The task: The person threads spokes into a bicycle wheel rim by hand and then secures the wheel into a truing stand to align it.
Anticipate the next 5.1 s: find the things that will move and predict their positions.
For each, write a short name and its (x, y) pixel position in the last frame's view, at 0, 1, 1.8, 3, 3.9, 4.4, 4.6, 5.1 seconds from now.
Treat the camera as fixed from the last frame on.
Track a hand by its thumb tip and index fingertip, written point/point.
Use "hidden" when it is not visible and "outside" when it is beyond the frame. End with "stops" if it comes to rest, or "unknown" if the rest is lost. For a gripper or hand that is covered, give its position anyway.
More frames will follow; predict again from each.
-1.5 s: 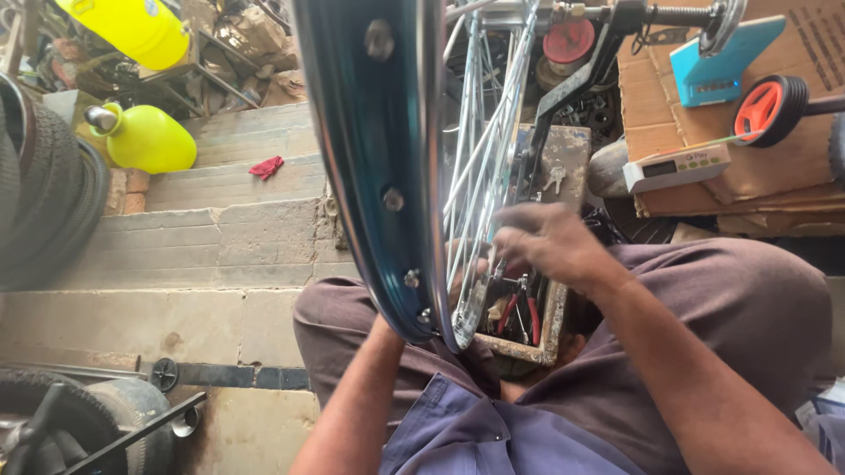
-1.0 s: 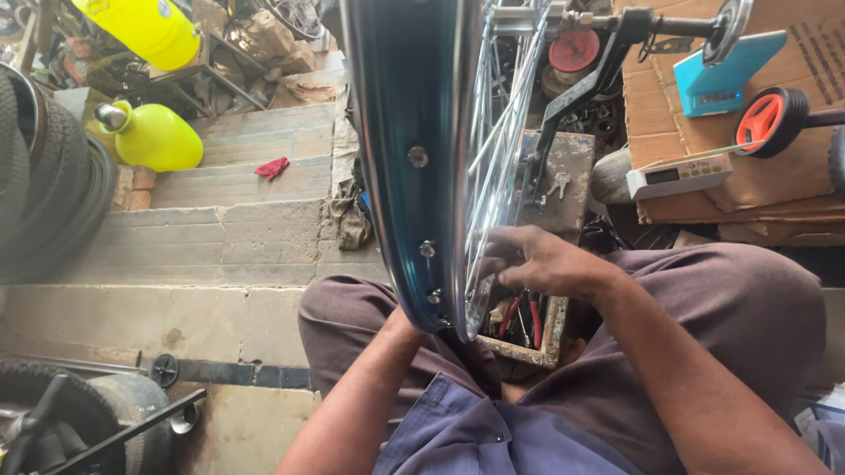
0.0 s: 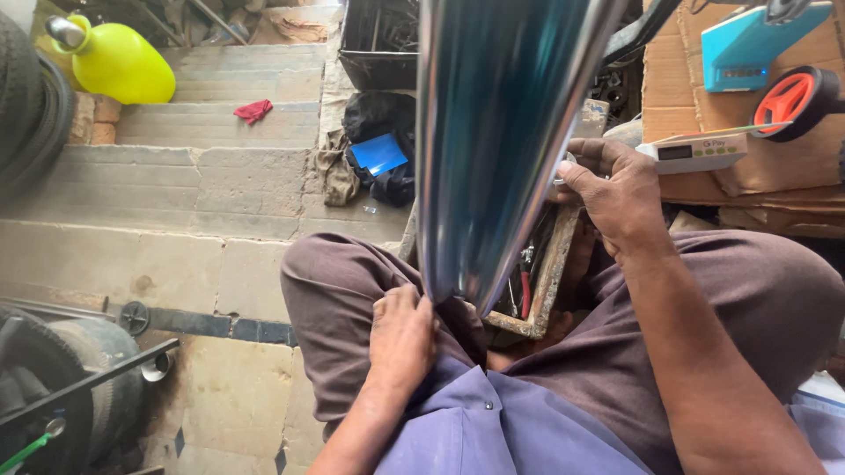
teal-rimmed spoked bicycle wheel: (502, 145) (503, 148) (486, 149) (449, 142) (414, 141) (418, 146) (409, 141) (422, 144)
small metal spoke wrench: (565, 166) hidden (543, 198) (497, 218) hidden hidden hidden hidden
left hand: (436, 317)/(439, 291) (496, 302)/(462, 284) (493, 302)/(462, 283) (486, 240)/(492, 218) (468, 230)/(467, 209) (478, 237)/(477, 215) (481, 234)/(477, 213) (491, 230)/(484, 209)
right hand: (562, 165)/(562, 150) (547, 185)/(549, 167) (542, 185)/(543, 169) (510, 212)/(498, 206) (487, 228)/(470, 221) (525, 189)/(521, 176) (505, 201)/(508, 181) (497, 220)/(494, 201)

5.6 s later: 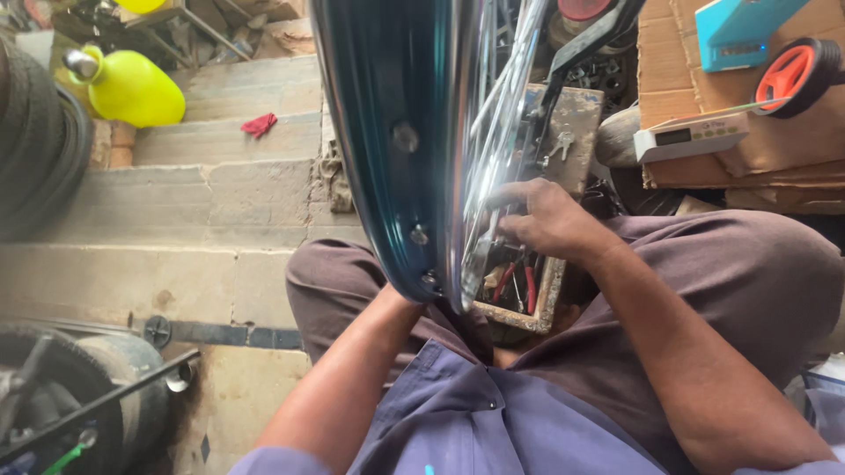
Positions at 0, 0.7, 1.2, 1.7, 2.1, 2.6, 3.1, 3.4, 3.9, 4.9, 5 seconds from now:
teal-rimmed spoked bicycle wheel: (429, 152) (434, 119) (446, 101) (483, 78) (526, 42) (442, 122) (423, 144) (428, 150) (430, 138) (494, 146) (513, 145)
left hand: (485, 226)/(475, 207) (461, 242)/(456, 219) (461, 235)/(469, 225) (455, 245)/(463, 233) (441, 253)/(481, 253) (492, 251)/(486, 232) (484, 224)/(482, 214) (470, 218)/(471, 210) (435, 194)/(439, 194) (448, 230)/(437, 250) (422, 264)/(415, 256)
right hand: (502, 223)/(485, 207) (495, 174)/(493, 159) (508, 162)/(496, 155) (485, 180)/(481, 185) (492, 182)/(482, 194) (494, 175)/(493, 165) (503, 174)/(502, 162) (497, 172)/(499, 175) (485, 224)/(493, 213) (620, 126)/(599, 119) (626, 121)/(603, 123)

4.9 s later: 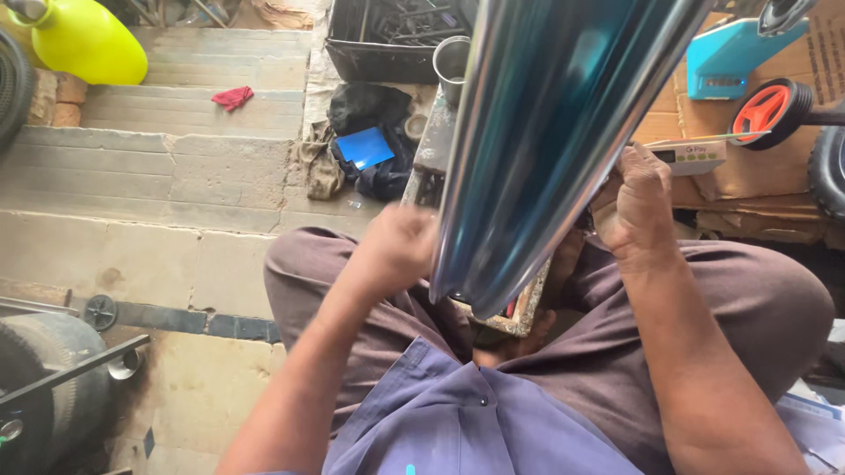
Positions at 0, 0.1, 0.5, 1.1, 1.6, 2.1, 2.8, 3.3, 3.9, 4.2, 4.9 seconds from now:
teal-rimmed spoked bicycle wheel: (548, 145) (571, 146) (571, 146) (571, 146) (571, 146) (478, 142) outside outside outside stops
truing stand screw with round metal knob: (786, 15) (786, 15) (786, 15) (786, 15) (786, 15) (786, 15) (786, 15) (786, 15) (768, 6) (741, 18) (733, 21)
small metal spoke wrench: hidden hidden hidden hidden hidden hidden (552, 181) (545, 149) hidden hidden hidden
left hand: (439, 225)/(427, 245) (406, 258)/(400, 249) (399, 260)/(391, 260) (404, 258)/(391, 265) (406, 257)/(394, 265) (421, 267)/(398, 248) (697, 140)/outside (536, 36)/outside outside outside outside
right hand: (622, 138)/(601, 129) (627, 134)/(604, 133) (576, 179)/(566, 180) (557, 214)/(552, 209) (538, 227)/(540, 211) (534, 188)/(538, 201) (555, 180)/(558, 164) (561, 144)/(559, 144) outside outside outside

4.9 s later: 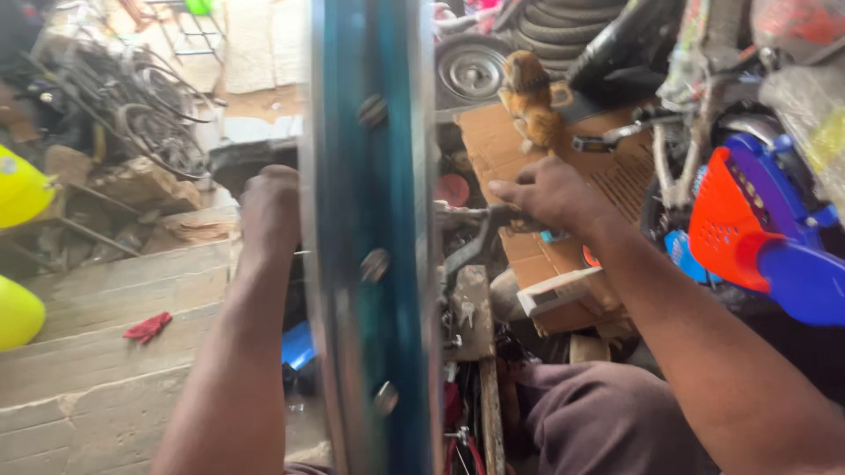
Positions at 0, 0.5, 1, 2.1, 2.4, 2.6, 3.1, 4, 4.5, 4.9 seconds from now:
truing stand screw with round metal knob: hidden (323, 220) (316, 222) (318, 214) (301, 227) (331, 218) (334, 227) (326, 221) (322, 232) (323, 220)
left hand: (317, 184)/(304, 191) (323, 181)/(296, 187) (316, 174)/(299, 183) (307, 179)/(294, 187) (288, 186)/(287, 188) (317, 192)/(305, 191) (325, 202)/(313, 199) (314, 177)/(310, 182) (306, 189)/(305, 194) (319, 184)/(301, 188)
right hand: (492, 193)/(512, 195) (493, 187)/(513, 198) (493, 187)/(510, 199) (525, 172)/(530, 177) (520, 167)/(525, 173) (519, 165)/(525, 172) (542, 161)/(546, 172) (556, 165)/(557, 178) (561, 178)/(560, 191) (532, 206)/(534, 221)

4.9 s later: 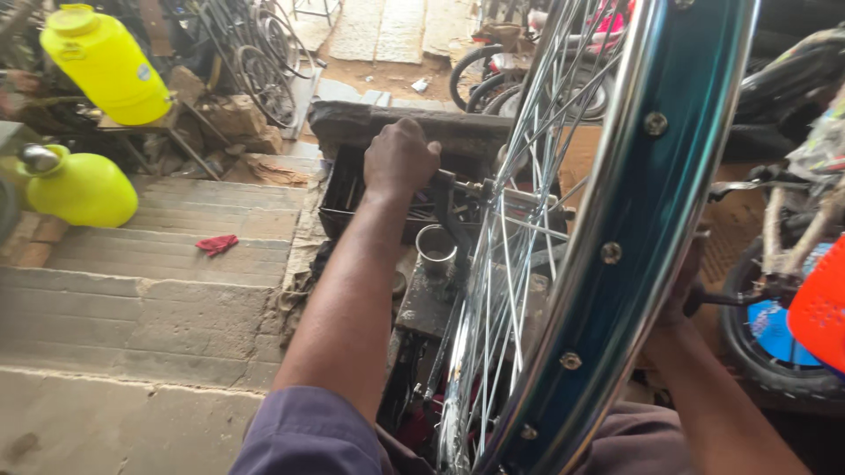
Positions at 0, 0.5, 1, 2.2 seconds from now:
teal-rimmed spoked bicycle wheel: (581, 237) (581, 237) (581, 237) (522, 180)
truing stand screw with round metal knob: hidden (687, 239) (701, 249) (780, 253)
truing stand screw with round metal knob: (433, 175) (421, 186) (407, 168) hidden
left hand: (438, 141)/(419, 141) (431, 167)/(405, 156) (421, 109)/(388, 80) (617, 161)/(547, 104)
right hand: (632, 222)/(625, 239) (685, 206)/(637, 208) (655, 223)/(633, 222) (477, 210)/(488, 213)

